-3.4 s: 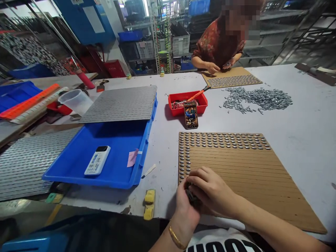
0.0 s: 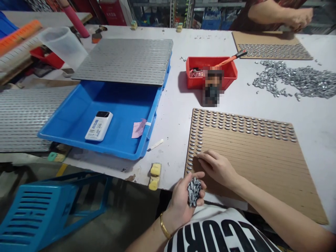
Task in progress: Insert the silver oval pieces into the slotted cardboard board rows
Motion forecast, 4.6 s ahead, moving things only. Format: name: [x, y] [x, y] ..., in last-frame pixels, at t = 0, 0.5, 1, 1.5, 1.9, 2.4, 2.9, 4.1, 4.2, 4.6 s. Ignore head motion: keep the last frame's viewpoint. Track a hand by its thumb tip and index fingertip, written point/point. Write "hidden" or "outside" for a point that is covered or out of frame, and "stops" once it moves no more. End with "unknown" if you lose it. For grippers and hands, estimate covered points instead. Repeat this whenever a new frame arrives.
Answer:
handful of silver oval pieces: [194, 192] [198, 195] [198, 202] [194, 199] [194, 198] [197, 198] [193, 199] [191, 200] [191, 200] [193, 205]
silver oval piece: hidden [200, 179] [198, 162] [197, 161] [200, 158] [200, 158] [200, 158] hidden hidden hidden
silver oval piece: hidden hidden hidden hidden hidden [202, 182] [206, 176] [198, 166] stops
left hand: [192, 173]/[201, 175] [197, 175]/[202, 180] [203, 187]/[205, 184] [198, 186]/[202, 182] [195, 182]/[196, 171] [200, 180]/[201, 178] [193, 183]/[200, 184] [197, 189]/[194, 187] [197, 188]/[194, 187] [198, 186]/[197, 192]
right hand: [203, 161]/[198, 159] [207, 180]/[201, 179] [202, 164]/[199, 165] [202, 164]/[197, 164] [206, 178]/[201, 179] [207, 183]/[206, 187] [212, 180]/[205, 180] [204, 174]/[199, 174] [205, 184]/[201, 183] [209, 195]/[201, 193]

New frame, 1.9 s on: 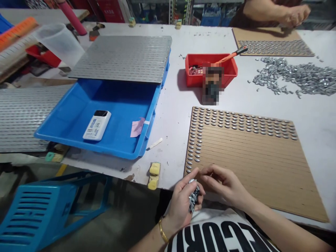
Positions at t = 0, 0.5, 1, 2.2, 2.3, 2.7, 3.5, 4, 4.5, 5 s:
handful of silver oval pieces: [194, 197] [197, 198] [192, 199] [191, 200] [191, 200] [192, 205] [194, 208] [194, 208] [192, 205] [192, 205]
silver oval piece: hidden [202, 182] [205, 175] [197, 166] [198, 165] [198, 165] hidden hidden hidden hidden
silver oval piece: hidden hidden hidden hidden hidden [200, 188] [196, 169] stops
left hand: [195, 181]/[195, 170] [200, 179]/[201, 178] [192, 182]/[199, 183] [196, 188]/[194, 186] [197, 187]/[193, 186] [197, 185]/[196, 191] [200, 192]/[198, 192] [195, 191]/[196, 187] [197, 188]/[195, 188] [195, 186]/[196, 189]
right hand: [205, 177]/[201, 178] [207, 182]/[206, 186] [212, 179]/[204, 179] [204, 174]/[198, 173] [205, 183]/[200, 183] [208, 194]/[200, 192] [203, 174]/[197, 172] [205, 175]/[198, 174] [203, 192]/[202, 194] [206, 193]/[196, 188]

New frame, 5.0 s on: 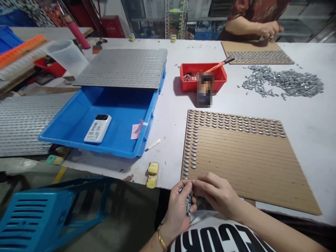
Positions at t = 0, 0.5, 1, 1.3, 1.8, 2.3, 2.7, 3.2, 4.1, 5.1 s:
handful of silver oval pieces: [188, 201] [190, 205] [190, 207] [187, 204] [188, 204] [187, 205] [189, 211] [187, 212] [187, 214] [186, 208]
silver oval piece: [192, 182] [197, 175] [193, 171] [193, 172] [193, 172] [193, 172] hidden hidden hidden hidden
silver oval piece: hidden hidden hidden hidden [196, 188] [196, 181] [195, 178] stops
left hand: [192, 182]/[193, 186] [192, 187]/[193, 186] [192, 191]/[194, 187] [191, 188]/[189, 188] [195, 188]/[193, 189] [184, 187]/[191, 184] [190, 192]/[190, 193] [193, 196]/[192, 194] [191, 191]/[192, 196] [190, 188]/[192, 184]
right hand: [202, 188]/[193, 184] [204, 179]/[198, 178] [199, 176]/[193, 175] [201, 179]/[194, 178] [201, 190]/[201, 194] [205, 183]/[199, 184] [202, 181]/[196, 181] [199, 181]/[193, 180] [203, 199]/[193, 196] [202, 185]/[195, 183]

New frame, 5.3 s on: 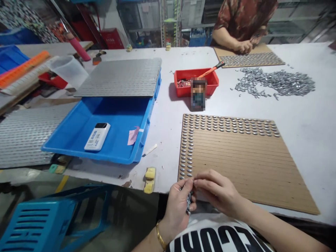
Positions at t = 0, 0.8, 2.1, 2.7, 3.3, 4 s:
handful of silver oval pieces: [188, 201] [200, 158] [193, 149] [188, 146] [191, 149] [191, 151]
silver oval piece: [194, 181] [209, 143] [196, 129] [196, 125] [196, 125] hidden
left hand: [192, 179]/[196, 184] [208, 143]/[208, 150] [198, 138]/[196, 140] [195, 135]/[193, 138] [195, 138]/[198, 140] [196, 138]/[198, 140]
right hand: [205, 189]/[195, 184] [214, 148]/[208, 148] [201, 132]/[195, 132] [202, 132]/[197, 131] [205, 139]/[199, 136] [201, 134]/[196, 134]

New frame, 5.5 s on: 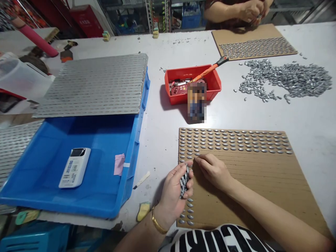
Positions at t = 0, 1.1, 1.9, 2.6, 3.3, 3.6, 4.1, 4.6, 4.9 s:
handful of silver oval pieces: [184, 182] [196, 195] [183, 184] [186, 185] [174, 177] [182, 181] [183, 183] [154, 172] [154, 169]
silver oval piece: hidden [202, 176] [196, 162] [197, 163] hidden hidden hidden hidden hidden
silver oval piece: hidden hidden hidden [201, 179] [197, 167] [196, 168] hidden hidden hidden
silver oval piece: hidden hidden hidden hidden hidden hidden [189, 169] [201, 172] [198, 170]
left hand: [187, 166]/[191, 163] [203, 178]/[204, 180] [187, 170]/[190, 164] [199, 178]/[195, 177] [177, 161]/[180, 162] [185, 165]/[187, 168] [188, 167]/[189, 170] [148, 156]/[151, 158] [151, 158]/[155, 152]
right hand: [202, 163]/[195, 161] [209, 179]/[203, 177] [201, 168]/[194, 166] [205, 180]/[203, 183] [203, 171]/[197, 170] [201, 173]/[197, 171] [194, 174]/[188, 171] [207, 176]/[201, 175] [205, 176]/[197, 174]

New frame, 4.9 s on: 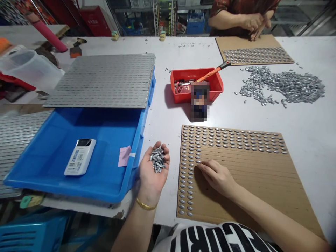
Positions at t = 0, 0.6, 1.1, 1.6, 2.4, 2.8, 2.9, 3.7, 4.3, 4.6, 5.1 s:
handful of silver oval pieces: [158, 159] [178, 169] [191, 189] [180, 187] [180, 198] [190, 203] [192, 203] [192, 206] [191, 207] [193, 208] [195, 211]
silver oval piece: hidden hidden [192, 173] [217, 183] [199, 172] [199, 170] [199, 170] [200, 171] hidden hidden hidden
silver oval piece: hidden hidden hidden hidden hidden hidden hidden [210, 183] [198, 175] stops
left hand: [156, 149]/[160, 144] [179, 156]/[182, 155] [190, 171]/[192, 170] [181, 172]/[184, 172] [181, 183]/[183, 176] [190, 188]/[194, 181] [191, 188]/[195, 181] [192, 189]/[195, 182] [189, 191]/[193, 184] [192, 192]/[195, 186] [195, 194]/[196, 186]
right hand: [205, 170]/[197, 167] [203, 170]/[196, 167] [198, 176]/[190, 174] [219, 183]/[220, 185] [205, 175]/[200, 175] [202, 172]/[199, 173] [202, 172]/[199, 173] [213, 186]/[209, 185] [205, 179]/[196, 176] [204, 191]/[196, 185] [210, 196]/[201, 195]

